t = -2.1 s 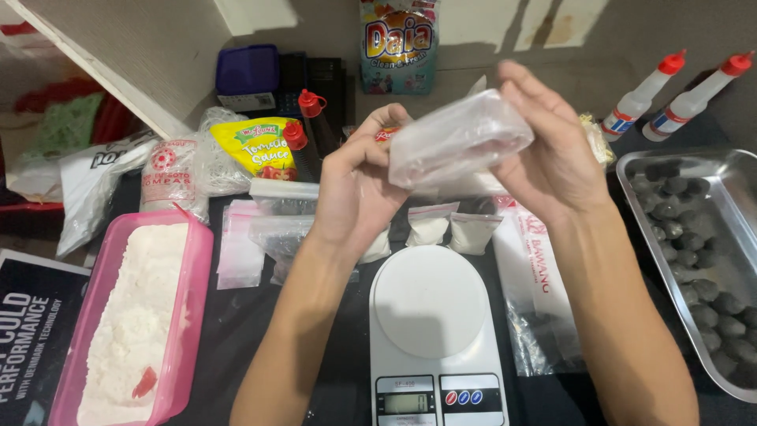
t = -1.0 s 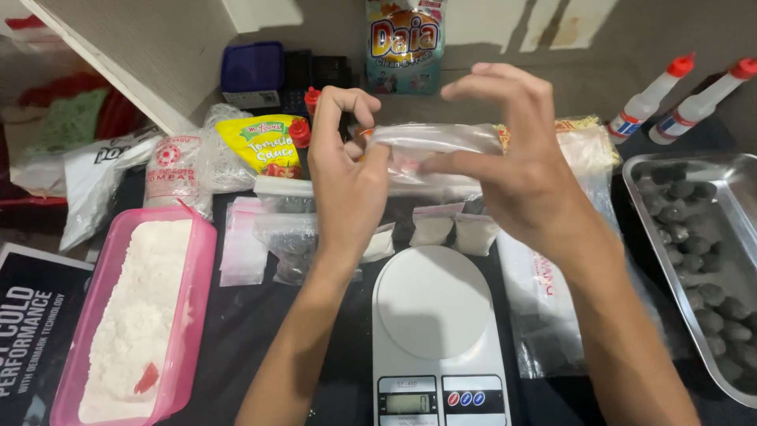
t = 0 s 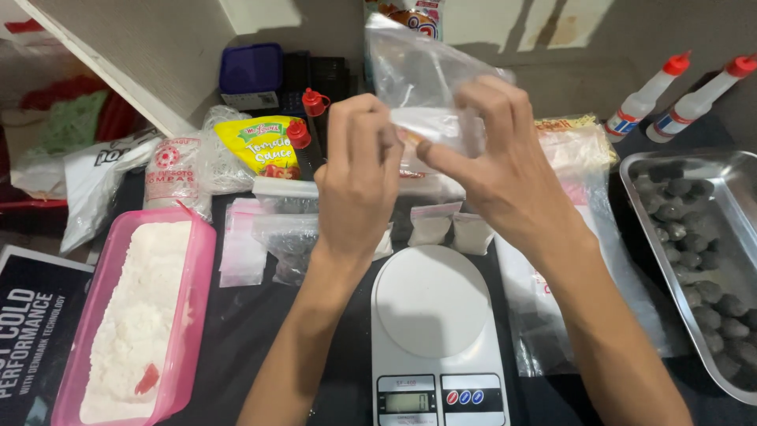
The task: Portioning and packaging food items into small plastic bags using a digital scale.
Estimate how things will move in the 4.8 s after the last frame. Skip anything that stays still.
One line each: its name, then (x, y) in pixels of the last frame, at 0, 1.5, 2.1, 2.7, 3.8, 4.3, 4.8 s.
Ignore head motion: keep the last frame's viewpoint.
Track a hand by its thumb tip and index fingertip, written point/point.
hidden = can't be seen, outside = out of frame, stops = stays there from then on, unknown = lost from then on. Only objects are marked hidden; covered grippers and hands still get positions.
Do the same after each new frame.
clear plastic bag: (428, 101) (464, 149) (458, 159) (432, 144) (452, 151) (445, 161) (449, 166)
left hand: (385, 131)/(383, 145) (437, 145)/(427, 135) (418, 140)/(424, 151) (408, 149)/(397, 87) (423, 166)/(465, 169) (419, 162)/(453, 143) (429, 186)/(469, 136)
right hand: (427, 146)/(426, 143) (490, 110)/(497, 104) (507, 96)/(493, 133) (475, 140)/(493, 95) (457, 146)/(488, 159) (476, 169)/(479, 171) (464, 161)/(479, 164)

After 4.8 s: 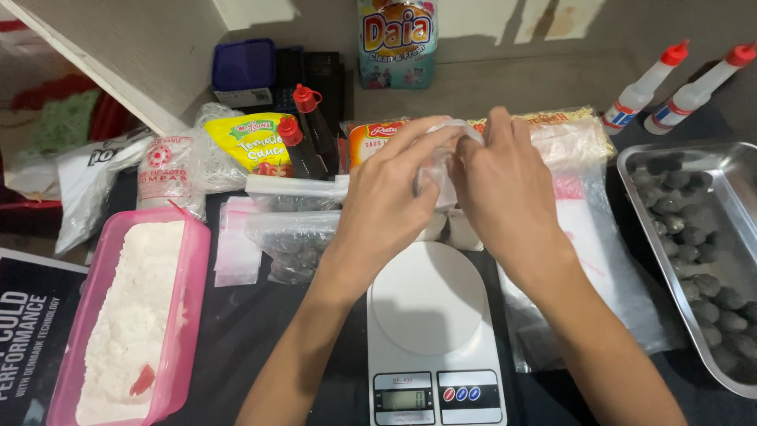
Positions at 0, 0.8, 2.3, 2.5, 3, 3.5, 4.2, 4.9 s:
clear plastic bag: (442, 160) (458, 175) (443, 166) (445, 169) (458, 200) (477, 233) (431, 293) (423, 300)
left hand: (421, 181)/(461, 129) (417, 189)/(479, 135) (406, 171)/(463, 133) (408, 170)/(465, 137) (439, 192)/(484, 172) (455, 229)/(483, 200) (415, 293)/(422, 286) (411, 300)/(416, 280)
right hand: (458, 154)/(474, 157) (483, 152)/(503, 181) (466, 175)/(467, 144) (479, 176)/(468, 156) (482, 208)/(464, 197) (663, 228)/(649, 203) (693, 235)/(670, 199) (663, 235)/(661, 195)

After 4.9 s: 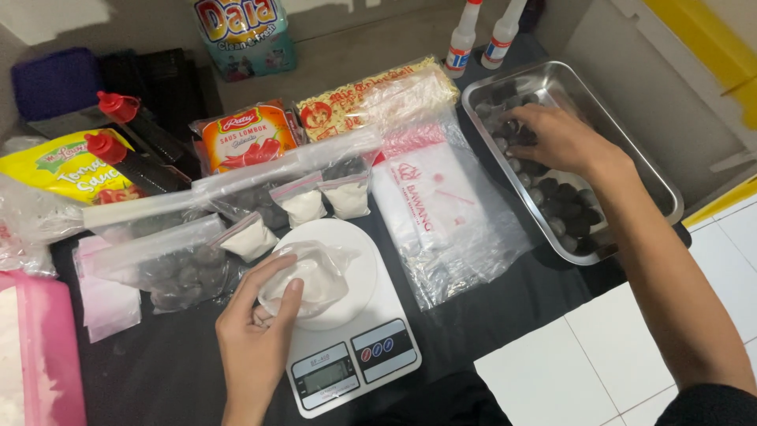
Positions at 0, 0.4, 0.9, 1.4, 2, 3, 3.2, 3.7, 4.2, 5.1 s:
clear plastic bag: (307, 279) (302, 274) (305, 279) (294, 287) (287, 290) (301, 277) (310, 276) (311, 266) stops
dark round food ball: hidden (527, 134) (353, 236) (311, 273) (325, 269) (305, 271) stops
left hand: (294, 284)/(295, 263) (285, 292)/(284, 268) (299, 304)/(292, 257) (284, 311)/(287, 255) (291, 303)/(285, 249) (282, 310)/(279, 244) (299, 314)/(279, 246) (292, 300)/(267, 242) (294, 297)/(263, 239) (294, 297)/(271, 244)
right hand: (512, 155)/(503, 121) (518, 148)/(529, 123) (363, 257)/(347, 233) (321, 278)/(307, 267) (328, 288)/(327, 282) (442, 243)/(426, 220) (530, 172)/(526, 156) (559, 167)/(528, 144) (527, 142)/(531, 121) (534, 128)/(548, 110)

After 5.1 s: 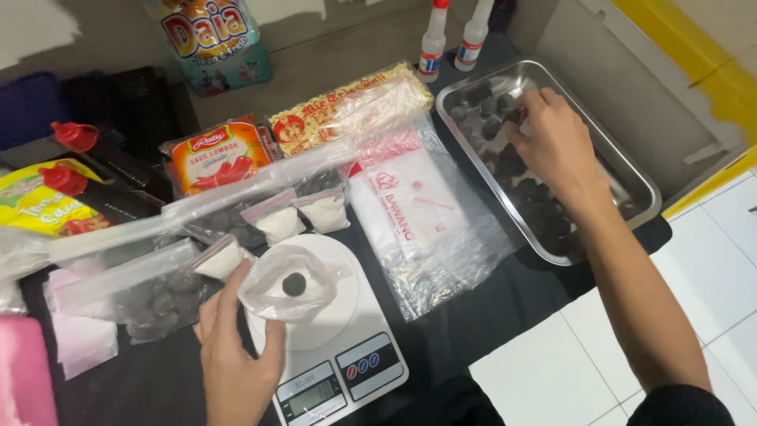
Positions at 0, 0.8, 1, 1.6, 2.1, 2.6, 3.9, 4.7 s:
clear plastic bag: (292, 284) (281, 293) (276, 296) (286, 291) (276, 297) (288, 284) stops
dark round food ball: (516, 118) (291, 282) (282, 289) (303, 282) (296, 286) (287, 278) stops
dark round food ball: hidden hidden hidden hidden hidden hidden (514, 130) (310, 271)
left hand: (276, 318)/(249, 266) (279, 320)/(250, 269) (274, 322)/(242, 269) (274, 311)/(257, 279) (266, 320)/(243, 274) (264, 323)/(249, 271) (266, 315)/(243, 266) (261, 322)/(241, 271)
right hand: (511, 129)/(524, 110) (286, 305)/(280, 289) (263, 310)/(256, 293) (289, 287)/(295, 279) (277, 284)/(272, 285) (383, 235)/(366, 216) (519, 140)/(515, 125) (336, 285)/(306, 257)

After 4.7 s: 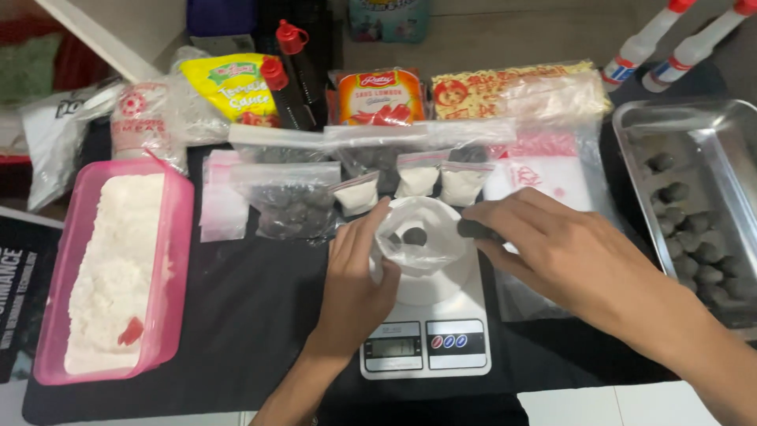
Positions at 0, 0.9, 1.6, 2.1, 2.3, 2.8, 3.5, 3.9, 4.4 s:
clear plastic bag: (420, 237) (413, 238) (401, 236) (413, 234) (406, 233) (401, 239) (403, 237) (411, 233) (412, 230)
dark round food ball: (471, 228) (427, 240) (427, 235) stops
left hand: (383, 258)/(389, 205) (395, 267)/(412, 240) (420, 274)/(420, 262) (420, 271)/(415, 236) (375, 259)/(374, 204) (377, 257)/(380, 214) (378, 250)/(383, 224) (368, 242)/(373, 209) (379, 243)/(370, 201)
right hand: (483, 252)/(467, 214) (451, 246)/(441, 238) (425, 236)/(425, 243) (452, 238)/(440, 219) (448, 243)/(430, 221) (411, 248)/(393, 235) (406, 248)/(409, 239) (444, 233)/(436, 202) (629, 250)/(635, 220)

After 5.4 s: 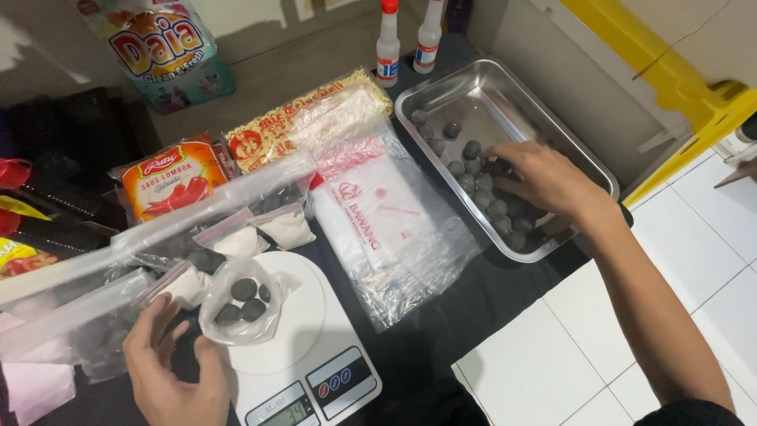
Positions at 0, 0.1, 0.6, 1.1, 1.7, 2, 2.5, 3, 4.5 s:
clear plastic bag: (242, 302) (242, 302) (242, 302) (242, 302) (235, 315) (231, 320) (232, 326) (239, 314) (232, 320)
dark round food ball: hidden hidden (496, 145) (419, 170) (226, 312) (224, 324) (229, 325) (218, 318) hidden
left hand: (199, 340)/(158, 302) (198, 341)/(157, 300) (195, 343)/(160, 301) (199, 343)/(168, 305) (198, 354)/(189, 316) (200, 357)/(192, 315) (202, 350)/(195, 312) (200, 343)/(195, 312) (188, 341)/(187, 308)
right hand: (498, 185)/(487, 158) (497, 185)/(482, 162) (498, 155)/(495, 139) (425, 189)/(416, 152) (241, 314)/(224, 298) (228, 323)/(236, 311) (249, 320)/(249, 320) (232, 321)/(211, 311) (223, 335)/(218, 328)

